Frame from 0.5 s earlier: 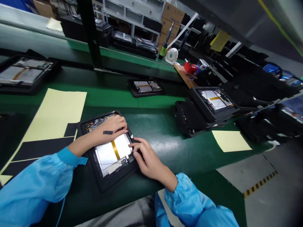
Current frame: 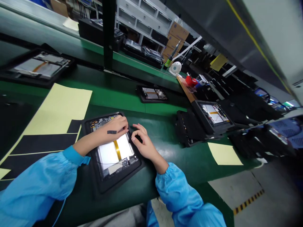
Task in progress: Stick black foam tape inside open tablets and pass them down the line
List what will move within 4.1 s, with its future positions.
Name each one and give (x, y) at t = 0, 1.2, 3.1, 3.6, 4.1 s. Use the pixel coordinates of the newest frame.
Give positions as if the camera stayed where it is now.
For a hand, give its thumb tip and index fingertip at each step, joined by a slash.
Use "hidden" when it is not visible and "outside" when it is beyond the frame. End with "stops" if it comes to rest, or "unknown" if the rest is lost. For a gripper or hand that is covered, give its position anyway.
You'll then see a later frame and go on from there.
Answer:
open tablet in black tray: (113, 151) (114, 153) (122, 62) stops
narrow black foam tape strip: (112, 132) (113, 132) (91, 122) (90, 120) (89, 117)
left hand: (129, 129)/(125, 131) (127, 126)/(124, 131) (106, 111)/(108, 113) unknown

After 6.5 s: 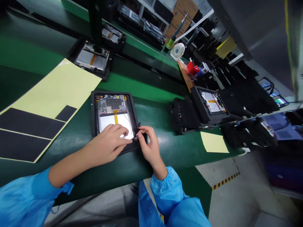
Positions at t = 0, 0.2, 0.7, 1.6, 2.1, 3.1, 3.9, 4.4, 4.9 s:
open tablet in black tray: (115, 121) (113, 121) (108, 122) (112, 120) (110, 118) (103, 121) (103, 122) (105, 122) (104, 128)
left hand: (125, 140)/(130, 143) (119, 140)/(126, 142) (116, 141)/(125, 141) (122, 146)/(131, 140) (122, 145)/(132, 142) (129, 132)/(130, 138) (132, 131)/(132, 136) (131, 133)/(132, 134) (127, 135)/(132, 138)
right hand: (140, 133)/(137, 130) (138, 134)/(136, 130) (133, 138)/(128, 130) (141, 136)/(140, 131) (135, 127)/(130, 127) (130, 136)/(134, 139) (134, 136)/(135, 139) (133, 136)/(137, 139) (134, 145)/(131, 137)

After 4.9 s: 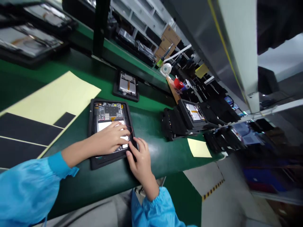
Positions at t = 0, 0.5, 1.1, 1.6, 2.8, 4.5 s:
open tablet in black tray: (127, 84) (127, 84) (127, 84) (127, 84) (127, 84) (150, 94)
black foam tape square: (64, 120) hidden hidden (71, 121) (69, 121) hidden
left hand: (123, 141)/(127, 144) (112, 146)/(116, 136) (65, 120)/(61, 109) (54, 122)/(52, 113) (54, 122)/(50, 114) unknown
right hand: (129, 151)/(127, 143) (83, 113)/(82, 114) (73, 107)/(68, 110) (71, 113)/(64, 115) (68, 111)/(67, 115) (156, 98)/(159, 99)

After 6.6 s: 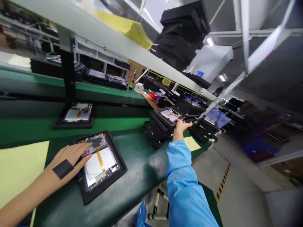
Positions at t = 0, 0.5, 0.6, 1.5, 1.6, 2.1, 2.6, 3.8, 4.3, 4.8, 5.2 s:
open tablet in black tray: (99, 164) (99, 164) (99, 164) (99, 158) stops
black foam tape square: (63, 168) (73, 188) (78, 185) (97, 143) (98, 143) (100, 150) (98, 144) (97, 142) stops
narrow black foam tape strip: hidden hidden hidden (116, 143) (115, 141) (116, 143) (114, 146) (106, 146) hidden hidden hidden
left hand: (88, 154)/(92, 145) (94, 174)/(104, 166) (99, 171)/(109, 164) (107, 139)/(109, 143) (106, 139)/(109, 142) (113, 146)/(113, 149) (106, 144)/(107, 149) (102, 140)/(105, 145) (104, 140)/(106, 145) stops
right hand: (179, 115)/(187, 114) (180, 119)/(192, 118) (181, 118)/(191, 117) (117, 148)/(117, 142) (116, 151)/(116, 140) (114, 153)/(116, 143) (114, 154)/(115, 145) (107, 145)/(109, 145) stops

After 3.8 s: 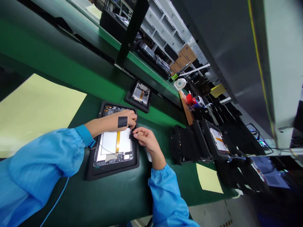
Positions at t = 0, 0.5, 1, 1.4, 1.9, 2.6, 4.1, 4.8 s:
black foam tape square: (123, 122) (123, 121) (123, 121) (123, 122) (122, 120) (122, 121) (130, 121) (128, 119)
right hand: (133, 134)/(134, 133) (131, 133)/(132, 133) (133, 133)/(133, 135) (132, 131)/(131, 132) (137, 136)/(133, 135) (134, 136)/(131, 137) (134, 125)/(135, 129) (134, 126)/(136, 130)

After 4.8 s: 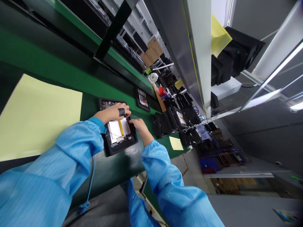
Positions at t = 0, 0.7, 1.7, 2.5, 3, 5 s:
open tablet in black tray: (119, 125) (114, 128) (112, 129) (114, 127) (114, 127) (134, 70)
black foam tape square: (122, 112) (120, 114) (119, 119) (119, 113) (121, 115) hidden
left hand: (122, 115)/(126, 118) (124, 115)/(124, 117) (122, 120)/(126, 124) (125, 115)/(124, 118) (126, 116)/(123, 118) unknown
right hand: (128, 116)/(129, 120) (129, 121)/(129, 124) (131, 131)/(131, 125) (125, 117)/(129, 121) (124, 121)/(128, 124) unknown

